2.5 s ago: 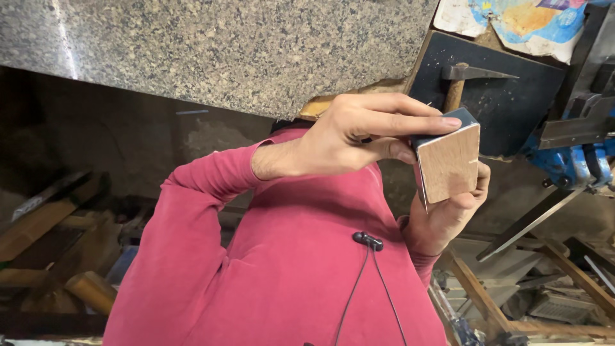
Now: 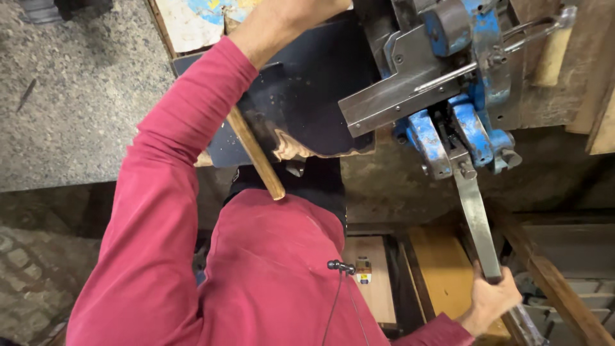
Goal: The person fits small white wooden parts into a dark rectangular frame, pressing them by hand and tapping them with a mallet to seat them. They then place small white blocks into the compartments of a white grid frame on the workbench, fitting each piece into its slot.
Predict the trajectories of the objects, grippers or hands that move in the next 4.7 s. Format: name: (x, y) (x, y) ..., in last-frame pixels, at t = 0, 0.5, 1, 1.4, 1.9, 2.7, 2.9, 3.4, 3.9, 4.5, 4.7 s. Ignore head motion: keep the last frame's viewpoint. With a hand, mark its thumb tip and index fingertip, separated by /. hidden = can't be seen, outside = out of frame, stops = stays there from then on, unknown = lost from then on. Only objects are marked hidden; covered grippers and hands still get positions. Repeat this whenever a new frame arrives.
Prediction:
dark rectangular metal frame: hidden hidden hidden (115, 54) (21, 112) outside outside outside outside outside outside
wooden block with white face: (203, 159) (203, 159) (203, 159) (203, 159) (204, 96) outside outside outside outside outside outside
long steel machine lever: (479, 223) (469, 217) (474, 208) (461, 225) stops
right hand: (476, 258)/(487, 267) (472, 255)/(484, 257) (457, 237)/(475, 239) (283, 154)/(288, 141) (224, 102)/(216, 66) (44, 167)/outside (44, 171)/outside (33, 184)/outside (36, 196)/outside (22, 194)/outside (11, 193)/outside

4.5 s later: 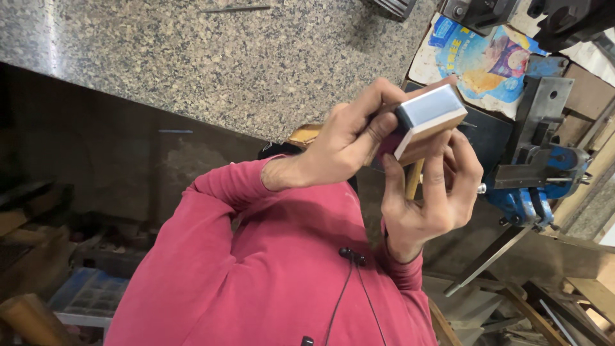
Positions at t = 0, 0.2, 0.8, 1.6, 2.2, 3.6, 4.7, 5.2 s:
dark rectangular metal frame: (419, 117) (425, 111) (399, 104) (444, 124) (445, 117) (426, 128) (409, 145) (436, 173)
wooden block with white face: (430, 133) (434, 128) (399, 113) (429, 132) (436, 129) (423, 142) (412, 161) (436, 192)
left hand: (390, 115)/(405, 107) (395, 106)/(406, 104) (390, 79)/(408, 67) (394, 108)/(414, 77) (402, 115)/(416, 75) (392, 138)/(408, 119) (388, 153)/(403, 123) (388, 177)/(410, 174)
right hand: (386, 147)/(439, 127) (388, 144)/(447, 122) (363, 146)/(416, 109) (465, 162)/(439, 147) (466, 163)/(452, 135) (439, 152)/(472, 135) (389, 164)/(427, 135) (418, 195)/(452, 164)

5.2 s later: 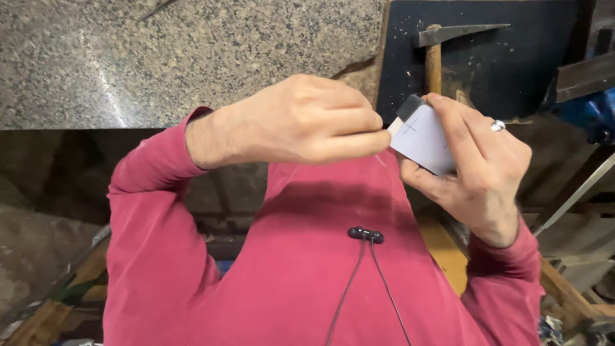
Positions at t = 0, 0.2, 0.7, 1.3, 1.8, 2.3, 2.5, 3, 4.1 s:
dark rectangular metal frame: (415, 117) (438, 124) (440, 89) (398, 56) (390, 53) (404, 32) (449, 11) outside outside
wooden block with white face: (425, 140) (446, 148) (445, 100) (397, 56) (387, 37) (390, 11) outside stops
long steel machine lever: (575, 196) (575, 196) (575, 196) (575, 196) (575, 196) (575, 196) (575, 196) (545, 193) (520, 195)
left hand: (352, 140)/(374, 130) (377, 155)/(395, 143) (386, 114)/(410, 104) (361, 84)/(366, 75) (349, 75)/(354, 63) (365, 59)/(365, 49) (406, 50)/(408, 39) outside outside
right hand: (409, 148)/(435, 99) (429, 148)/(458, 101) (439, 120)/(455, 66) (441, 47)/(411, 41) (441, 28)/(403, 23) (455, 62)/(424, 53) (523, 124)/(522, 113) (528, 222)/(537, 234) (514, 222)/(524, 229)

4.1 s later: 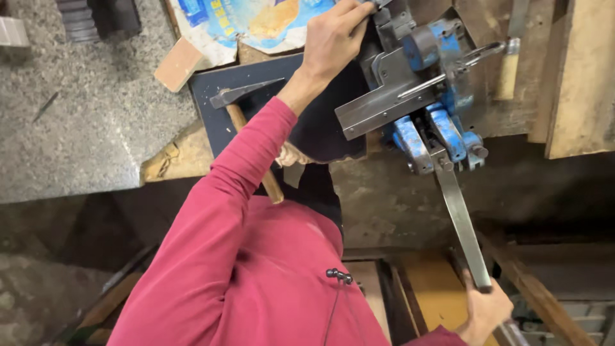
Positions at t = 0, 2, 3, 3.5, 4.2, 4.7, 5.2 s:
dark rectangular metal frame: (377, 5) hidden (160, 137) (107, 126) (104, 122) (95, 124) (90, 125)
wooden block with white face: (179, 64) (179, 64) (177, 65) (201, 75) (168, 69) (193, 81) (92, 113)
long steel machine lever: (463, 229) (468, 217) (415, 225) stops
right hand: (459, 262)/(475, 269) (458, 258)/(477, 256) (192, 84)/(160, 53) (189, 78)/(190, 54) (162, 93)/(164, 50) (213, 99)/(175, 73) (110, 146)/(77, 96)

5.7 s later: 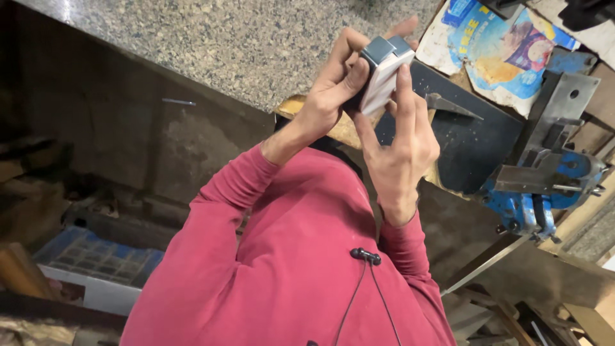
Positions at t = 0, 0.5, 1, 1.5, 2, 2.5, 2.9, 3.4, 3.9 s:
dark rectangular metal frame: (373, 69) (385, 91) (395, 85) (412, 114) (401, 134) (410, 125) (374, 144) (421, 128) (488, 134)
wooden block with white face: (386, 82) (392, 101) (396, 90) (412, 121) (403, 142) (409, 132) (375, 145) (433, 135) (459, 145)
left hand: (358, 63)/(369, 66) (369, 67)/(383, 63) (376, 69)/(398, 37) (378, 94)/(436, 67) (364, 129)/(421, 94) (381, 112)/(430, 76) (371, 125)/(379, 116) (423, 125)/(428, 114) (477, 154)/(487, 142)
right hand: (357, 110)/(408, 69) (353, 125)/(405, 94) (388, 126)/(417, 101) (379, 143)/(443, 111) (370, 159)/(440, 132) (388, 162)/(437, 128) (395, 154)/(386, 144) (428, 145)/(427, 131) (459, 162)/(477, 152)

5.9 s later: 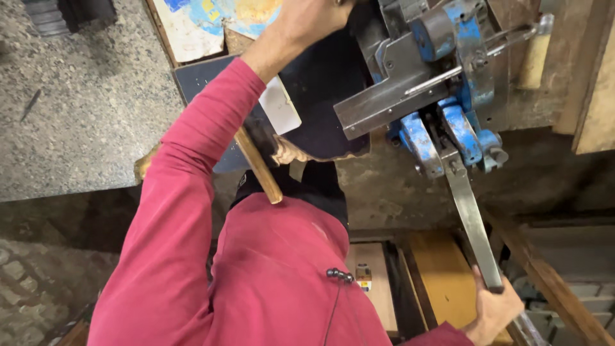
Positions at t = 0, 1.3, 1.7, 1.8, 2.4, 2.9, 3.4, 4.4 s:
dark rectangular metal frame: hidden hidden hidden hidden hidden (283, 139) (168, 108) (91, 149)
wooden block with white face: (279, 106) (279, 106) (279, 106) (279, 106) (279, 106) (279, 106) (305, 84) (129, 151)
long steel machine lever: (475, 226) (469, 224) (477, 225) (478, 226) (462, 225) stops
right hand: (472, 259)/(486, 265) (470, 263)/(486, 268) (469, 260)/(486, 265) (464, 253)/(479, 260) (478, 218)/(506, 212) (251, 150)/(257, 96) (294, 92)/(317, 66) (131, 170)/(112, 139)

